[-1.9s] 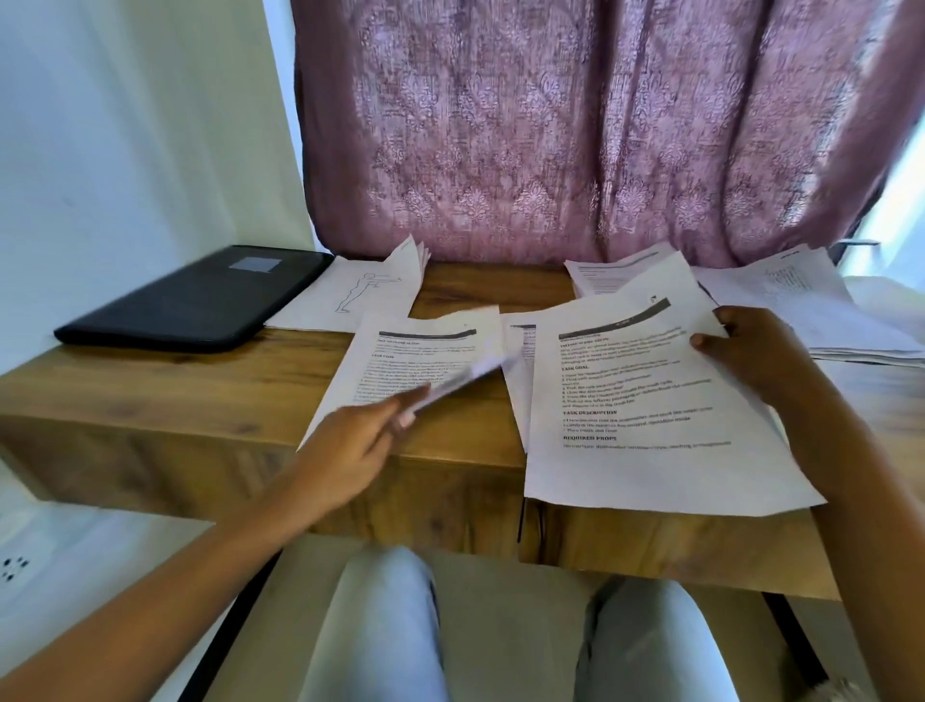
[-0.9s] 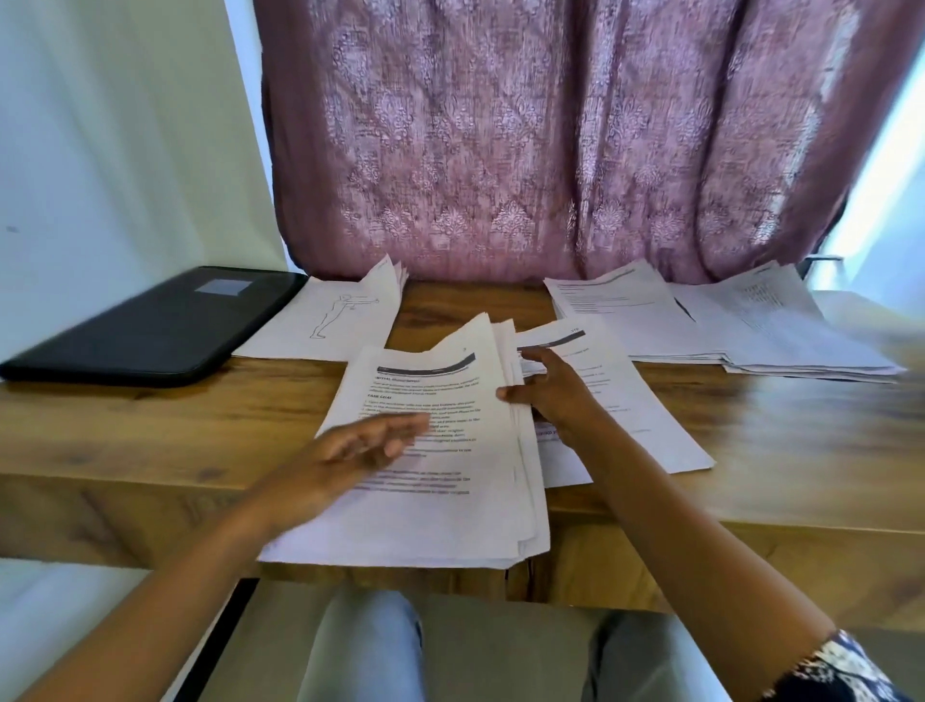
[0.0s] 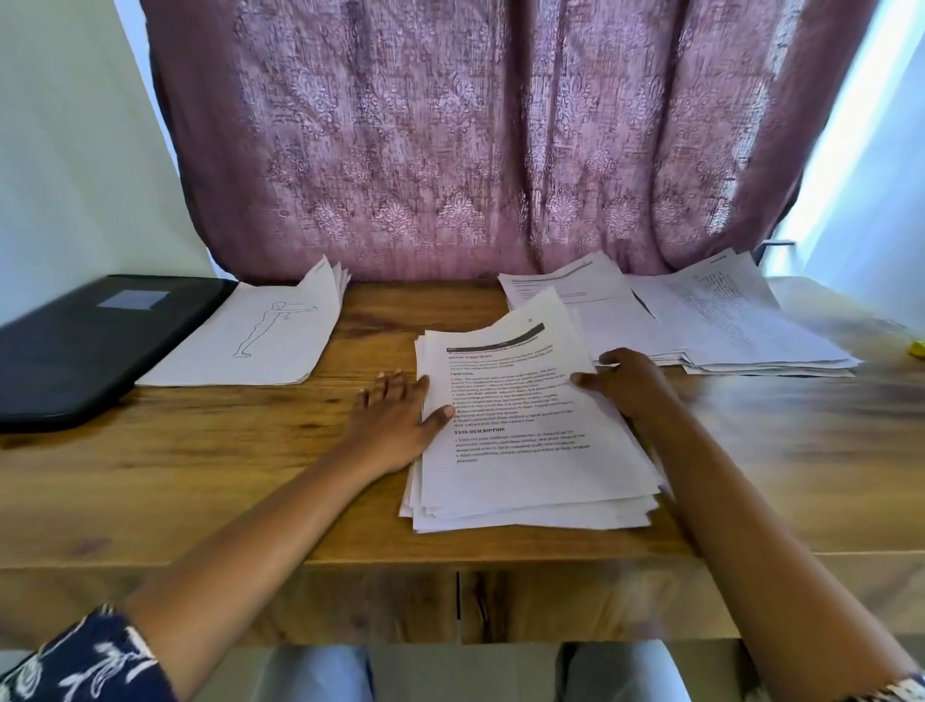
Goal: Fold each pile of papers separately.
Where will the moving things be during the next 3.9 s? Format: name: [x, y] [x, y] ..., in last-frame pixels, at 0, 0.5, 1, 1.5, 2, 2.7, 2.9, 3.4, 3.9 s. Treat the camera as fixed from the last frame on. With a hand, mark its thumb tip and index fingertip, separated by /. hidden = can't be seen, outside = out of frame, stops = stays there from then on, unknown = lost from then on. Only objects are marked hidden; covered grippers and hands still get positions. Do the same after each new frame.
stack of densely printed pages with dark header: [520, 420] [504, 380] [489, 267] [483, 254] [487, 299] [479, 305] [481, 302] [440, 478] [455, 493]
left hand: [450, 405]/[425, 371] [451, 355]/[411, 333] [467, 304]/[450, 286] [444, 330]/[435, 317] [420, 315]/[409, 288] [369, 139]/[362, 82] [395, 229]/[368, 173] [363, 387]/[353, 363] [437, 387]/[432, 352]
right hand: [572, 373]/[600, 361] [555, 370]/[561, 347] [517, 298]/[526, 265] [520, 322]/[524, 322] [546, 246]/[548, 228] [557, 223]/[550, 197] [557, 212]/[557, 195] [479, 358]/[485, 349] [471, 376]/[468, 332]

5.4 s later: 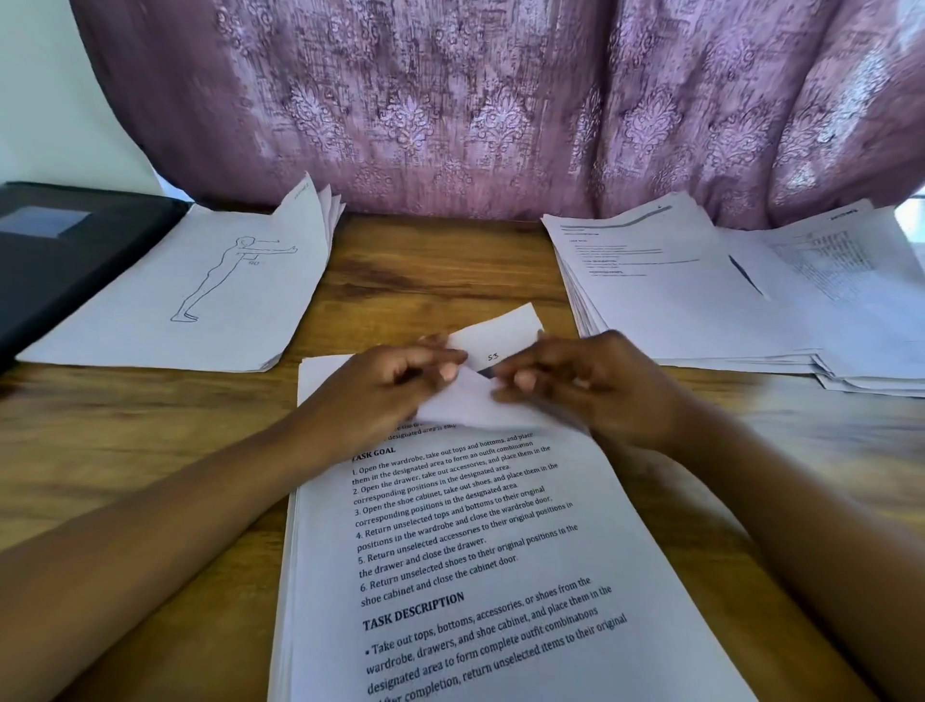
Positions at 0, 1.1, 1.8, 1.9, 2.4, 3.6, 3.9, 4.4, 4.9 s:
left hand: [454, 358]/[478, 346] [459, 399]/[473, 355] [455, 399]/[469, 353] [455, 396]/[467, 347] [466, 397]/[473, 348] [442, 379]/[467, 345] [441, 333]/[472, 343] [454, 371]/[462, 311] [453, 393]/[470, 354]
right hand: [511, 386]/[487, 366] [514, 400]/[512, 326] [512, 400]/[517, 328] [512, 405]/[518, 323] [517, 379]/[503, 341] [518, 366]/[535, 303] [515, 381]/[495, 348] [514, 373]/[511, 296] [517, 395]/[520, 309]

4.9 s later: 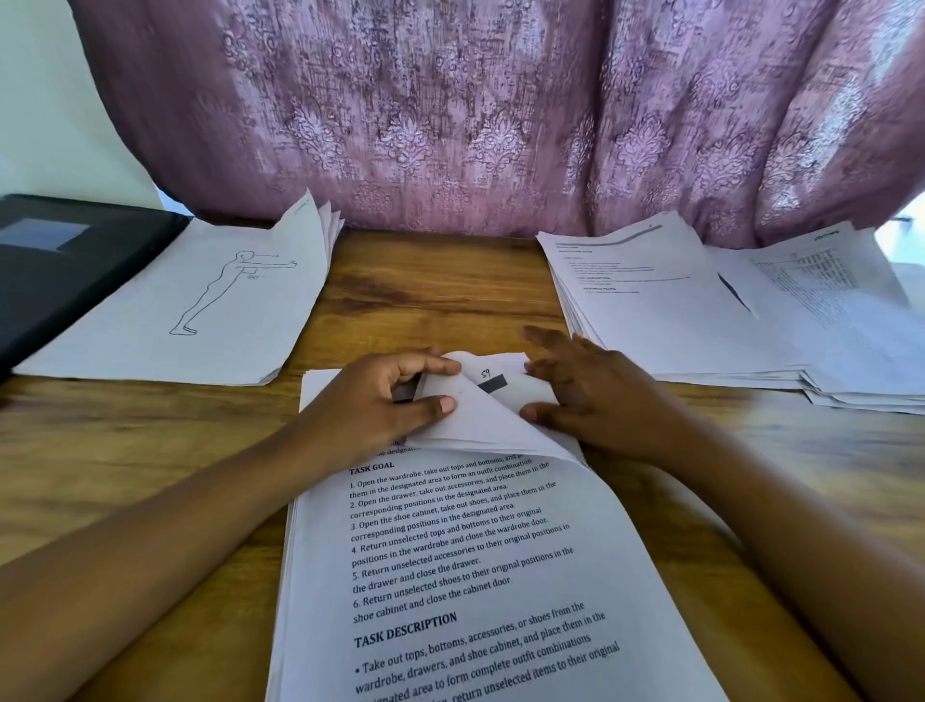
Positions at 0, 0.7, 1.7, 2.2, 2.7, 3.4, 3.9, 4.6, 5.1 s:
stack of densely printed pages with dark header: [471, 541] [471, 539] [486, 320] [478, 226] [439, 304] [435, 307] [427, 298] [413, 299] [413, 299]
stack of sparsely printed pages with gray header: [658, 301] [658, 301] [658, 301] [658, 301] [658, 301] [658, 301] [644, 305] [608, 304] [606, 307]
left hand: [450, 407]/[467, 368] [407, 323]/[464, 368] [386, 205]/[389, 176] [394, 237]/[371, 178] [362, 284]/[359, 255] [367, 291]/[359, 290] [526, 302]/[522, 271] [613, 328]/[587, 297] [603, 331]/[578, 299]
right hand: [513, 410]/[516, 325] [506, 409]/[502, 336] [638, 180]/[627, 148] [600, 203]/[608, 186] [526, 277]/[515, 261] [486, 274]/[522, 254] [616, 268]/[625, 245] [714, 322]/[729, 311] [756, 307]/[749, 299]

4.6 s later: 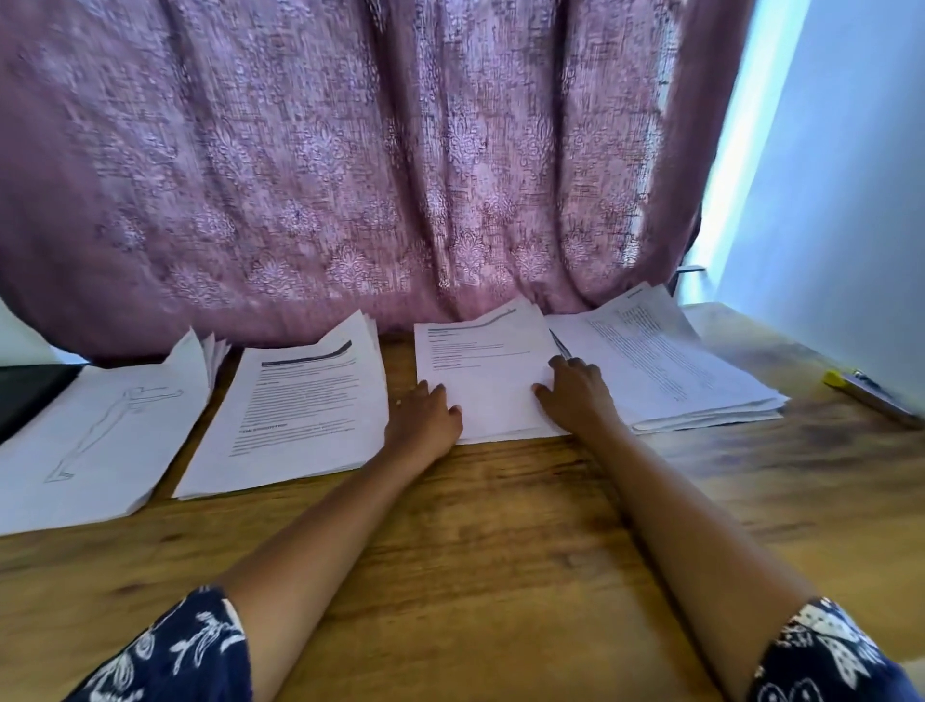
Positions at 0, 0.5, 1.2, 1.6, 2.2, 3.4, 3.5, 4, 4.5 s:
stack of sparsely printed pages with gray header: [488, 373] [489, 375] [490, 375] [496, 376] [496, 369] [423, 393] [397, 447] [328, 610] [368, 657]
left hand: [457, 401]/[440, 377] [452, 405]/[433, 381] [452, 405]/[434, 381] [461, 407]/[437, 381] [460, 407]/[435, 380] [336, 469]/[329, 405] [295, 534]/[282, 459] [164, 658]/[153, 559] [321, 515]/[331, 461]
right hand: [536, 381]/[553, 369] [568, 364]/[568, 357] [583, 376]/[575, 371] [549, 351]/[559, 357] [528, 365]/[549, 357] [535, 355]/[526, 355] [488, 391]/[478, 396] [386, 483]/[390, 481] [371, 493]/[360, 441]

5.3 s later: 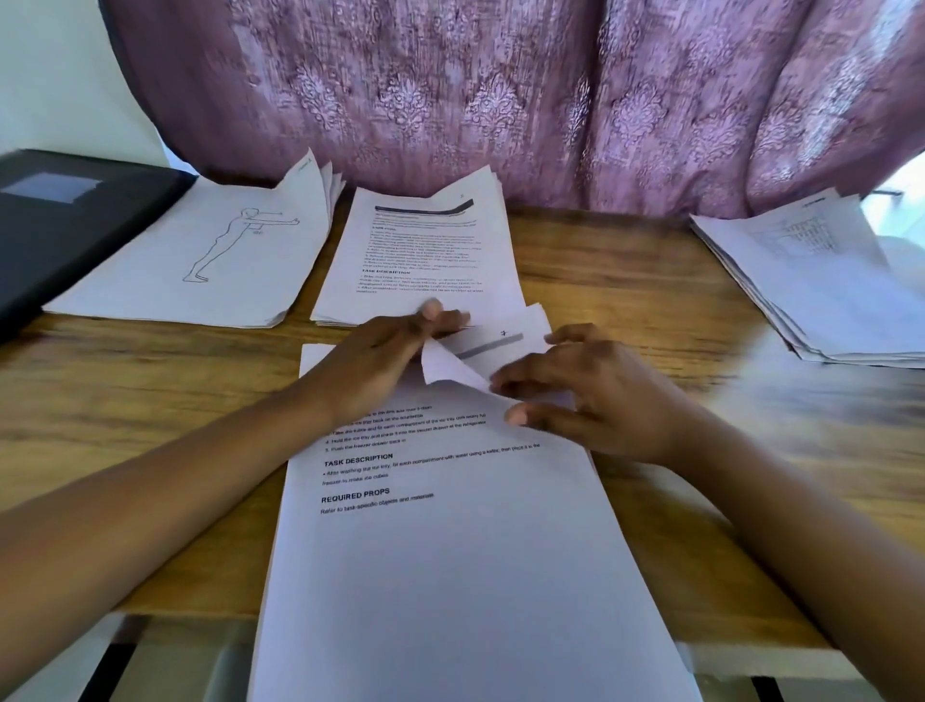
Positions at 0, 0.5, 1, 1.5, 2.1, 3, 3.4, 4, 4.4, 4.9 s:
left hand: [444, 305]/[480, 313] [453, 364]/[471, 321] [459, 371]/[477, 352] [437, 300]/[477, 325] [456, 361]/[474, 322] [438, 313]/[471, 316] [455, 373]/[472, 334] [463, 374]/[481, 350] [464, 379]/[477, 326] [462, 382]/[476, 325]
right hand: [502, 398]/[493, 367] [516, 387]/[525, 320] [519, 382]/[527, 323] [512, 394]/[499, 348] [516, 382]/[536, 318] [506, 404]/[504, 337] [516, 407]/[522, 336] [511, 392]/[501, 337] [521, 410]/[517, 323] [511, 393]/[517, 302]

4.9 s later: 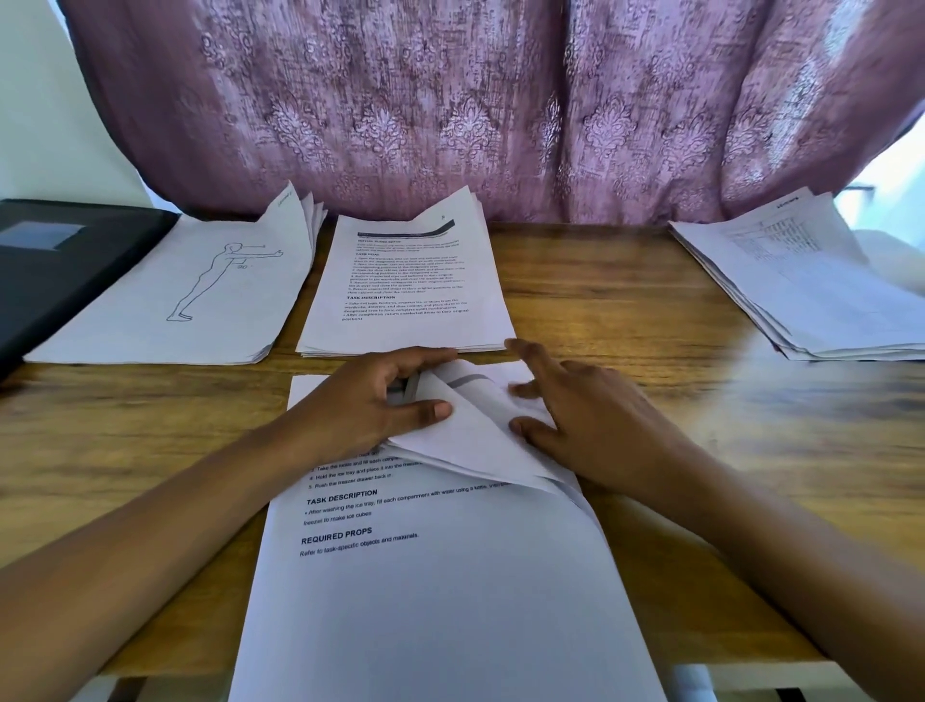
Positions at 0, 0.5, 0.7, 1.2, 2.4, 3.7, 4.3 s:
stack of sparsely printed pages with gray header: [437, 538] [436, 532] [436, 531] [435, 534] [510, 597] [683, 550] [683, 550]
single printed sheet with gray header: hidden hidden hidden hidden [574, 331] hidden [179, 495]
left hand: [450, 405]/[461, 347] [446, 386]/[461, 339] [441, 364]/[468, 348] [434, 383]/[457, 375] [355, 413]/[328, 343] [474, 190]/[398, 146] [60, 440]/[40, 405]
right hand: [499, 414]/[500, 322] [505, 408]/[504, 347] [498, 416]/[489, 402] [505, 424]/[507, 352] [575, 356]/[585, 335] unknown

